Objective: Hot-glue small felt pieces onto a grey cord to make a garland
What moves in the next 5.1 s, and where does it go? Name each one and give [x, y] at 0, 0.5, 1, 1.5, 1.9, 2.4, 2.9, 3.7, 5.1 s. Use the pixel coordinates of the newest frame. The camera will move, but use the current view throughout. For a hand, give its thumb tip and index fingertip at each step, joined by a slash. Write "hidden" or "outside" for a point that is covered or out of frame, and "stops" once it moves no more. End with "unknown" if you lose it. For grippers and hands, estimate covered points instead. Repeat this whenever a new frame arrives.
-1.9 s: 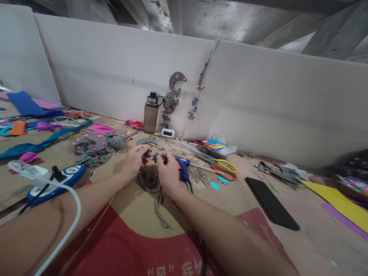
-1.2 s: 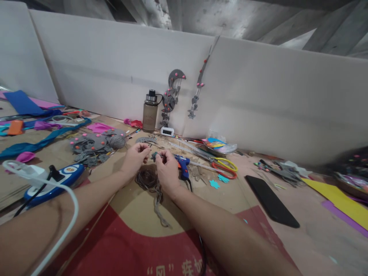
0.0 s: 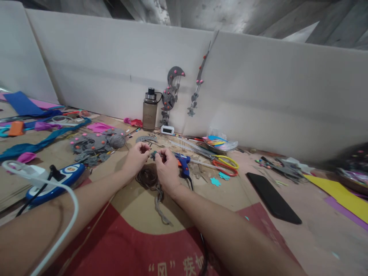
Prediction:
left hand: [151, 153]/[149, 149] [153, 151]/[150, 149] [149, 150]/[148, 150] [152, 143]/[155, 149] [159, 153]/[158, 153] [153, 151]/[154, 152] [156, 145]/[156, 151] [159, 152]/[156, 151] [161, 154]/[158, 152]
right hand: [157, 154]/[157, 156] [158, 154]/[157, 155] [158, 154]/[157, 156] [159, 153]/[158, 154] [161, 152]/[161, 154] [160, 152]/[158, 152] [163, 150]/[162, 152] [163, 149]/[162, 151] [163, 147]/[164, 153]

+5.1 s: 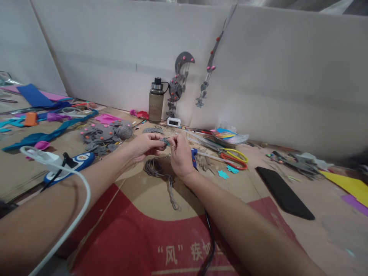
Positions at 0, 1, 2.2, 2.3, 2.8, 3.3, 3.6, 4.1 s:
blue hot glue gun: [194, 155] [194, 155] [189, 143] [191, 136] [182, 131] [179, 133] stops
small grey and teal felt piece: [166, 141] [157, 132] [151, 127] [152, 127] [155, 128] stops
left hand: [168, 144]/[165, 142] [157, 133]/[152, 129] [150, 126]/[144, 125] [150, 126]/[144, 125] [155, 128]/[147, 127] [157, 130]/[151, 128] stops
right hand: [169, 138]/[171, 143] [157, 147]/[155, 151] [189, 150]/[191, 150] [187, 146]/[189, 143] [178, 142]/[177, 137] [175, 145]/[174, 142] stops

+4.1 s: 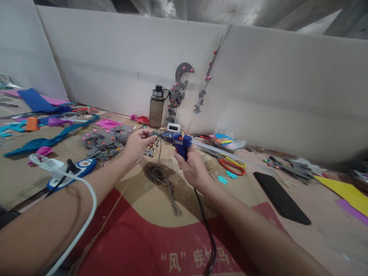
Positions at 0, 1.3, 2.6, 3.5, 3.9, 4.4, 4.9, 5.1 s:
blue hot glue gun: [181, 141] hidden [196, 157] stops
left hand: [159, 137]/[153, 135] [156, 136]/[150, 134] [166, 138]/[162, 135] [167, 140]/[167, 142] [163, 139]/[162, 142] [165, 137]/[164, 141] stops

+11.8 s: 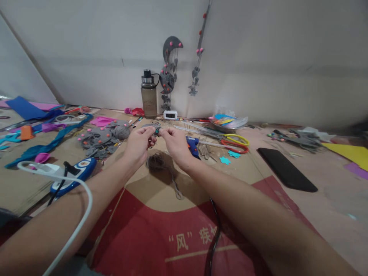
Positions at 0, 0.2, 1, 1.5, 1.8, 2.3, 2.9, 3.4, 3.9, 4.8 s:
blue hot glue gun: [193, 143] [193, 143] [193, 143] [193, 143] [193, 143] [193, 143] [193, 143] [193, 143] [193, 143] [185, 140]
small grey and teal felt piece: [158, 131] [157, 132] [159, 131] [160, 131] [157, 130] [158, 132] [134, 126] [127, 124] [125, 124] [134, 124]
left hand: [157, 129]/[155, 132] [157, 128]/[155, 132] [160, 129]/[158, 131] [161, 130]/[159, 134] [157, 128]/[156, 133] [159, 128]/[157, 132] [133, 122]/[132, 125] [126, 122]/[125, 123] [125, 122]/[124, 123] [136, 120]/[135, 124]
right hand: [161, 129]/[161, 136] [160, 129]/[160, 137] [161, 129]/[163, 137] [161, 131]/[164, 138] [160, 130]/[164, 131] [159, 129]/[161, 132] [159, 118]/[158, 128] unknown

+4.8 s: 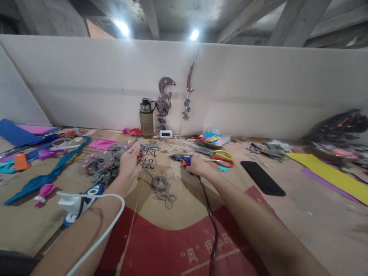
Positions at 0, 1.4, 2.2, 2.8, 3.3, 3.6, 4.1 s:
blue hot glue gun: [183, 159] [170, 152] stops
small grey and teal felt piece: [141, 150] [150, 148] stops
left hand: [142, 146]/[141, 149] [150, 147]/[149, 152] stops
right hand: [187, 167]/[190, 168] [169, 162]/[167, 156] [168, 163]/[167, 160] stops

